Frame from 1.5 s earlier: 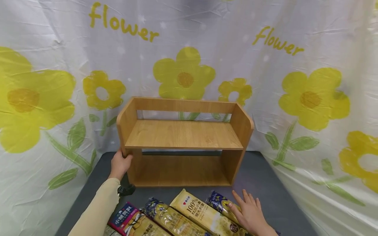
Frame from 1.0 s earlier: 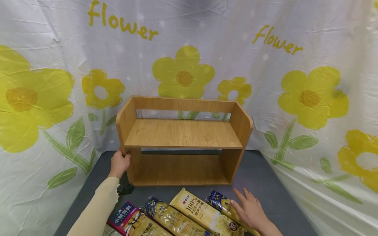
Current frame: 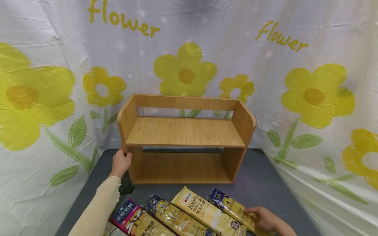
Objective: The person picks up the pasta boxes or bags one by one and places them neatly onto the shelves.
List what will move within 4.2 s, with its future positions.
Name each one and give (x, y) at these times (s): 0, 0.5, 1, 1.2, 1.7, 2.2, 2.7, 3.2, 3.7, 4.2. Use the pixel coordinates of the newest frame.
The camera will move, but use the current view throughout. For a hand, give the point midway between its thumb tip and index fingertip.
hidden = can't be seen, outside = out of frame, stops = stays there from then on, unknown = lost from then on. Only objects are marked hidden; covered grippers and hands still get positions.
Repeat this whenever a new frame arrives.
blue and yellow spaghetti bag: (239, 212) (238, 212) (237, 212) (238, 212) (237, 212) (230, 207) (221, 201) (190, 160) (166, 140) (147, 135)

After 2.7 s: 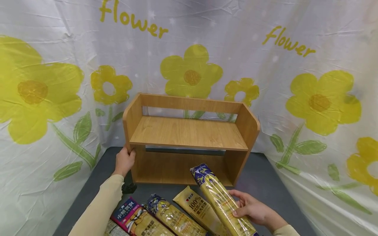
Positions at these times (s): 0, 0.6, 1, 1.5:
blue and yellow spaghetti bag: (223, 203) (194, 161) (170, 140) (151, 135)
right hand: (223, 203) (194, 160) (169, 139) (151, 134)

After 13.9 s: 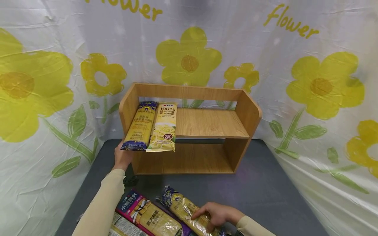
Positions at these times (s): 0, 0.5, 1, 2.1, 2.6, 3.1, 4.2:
blue and clear spaghetti bag: (190, 212) (202, 213) (215, 213) (225, 163) (205, 135) (192, 126) (186, 125)
right hand: (197, 225) (209, 228) (218, 225) (223, 165) (201, 136) (188, 124) (181, 125)

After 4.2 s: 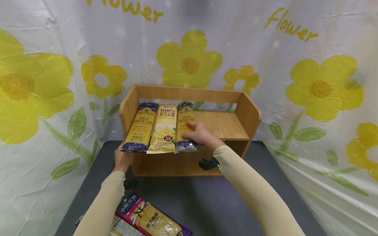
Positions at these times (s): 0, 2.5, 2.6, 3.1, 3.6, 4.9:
pink and purple pasta bag: (152, 219) (152, 220) (152, 220) (150, 220) (148, 220) (214, 214)
right hand: (181, 127) (164, 218) (162, 220) (157, 226) (160, 228) (215, 222)

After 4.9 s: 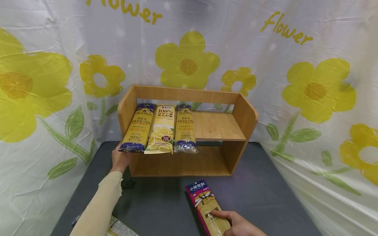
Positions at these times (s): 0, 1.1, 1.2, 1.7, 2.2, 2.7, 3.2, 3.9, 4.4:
pink and purple pasta bag: (211, 214) (239, 156) (235, 151) (214, 134) (206, 128) stops
right hand: (212, 222) (236, 155) (231, 149) (210, 133) (204, 127) (205, 128) (208, 127) (219, 156) (192, 188)

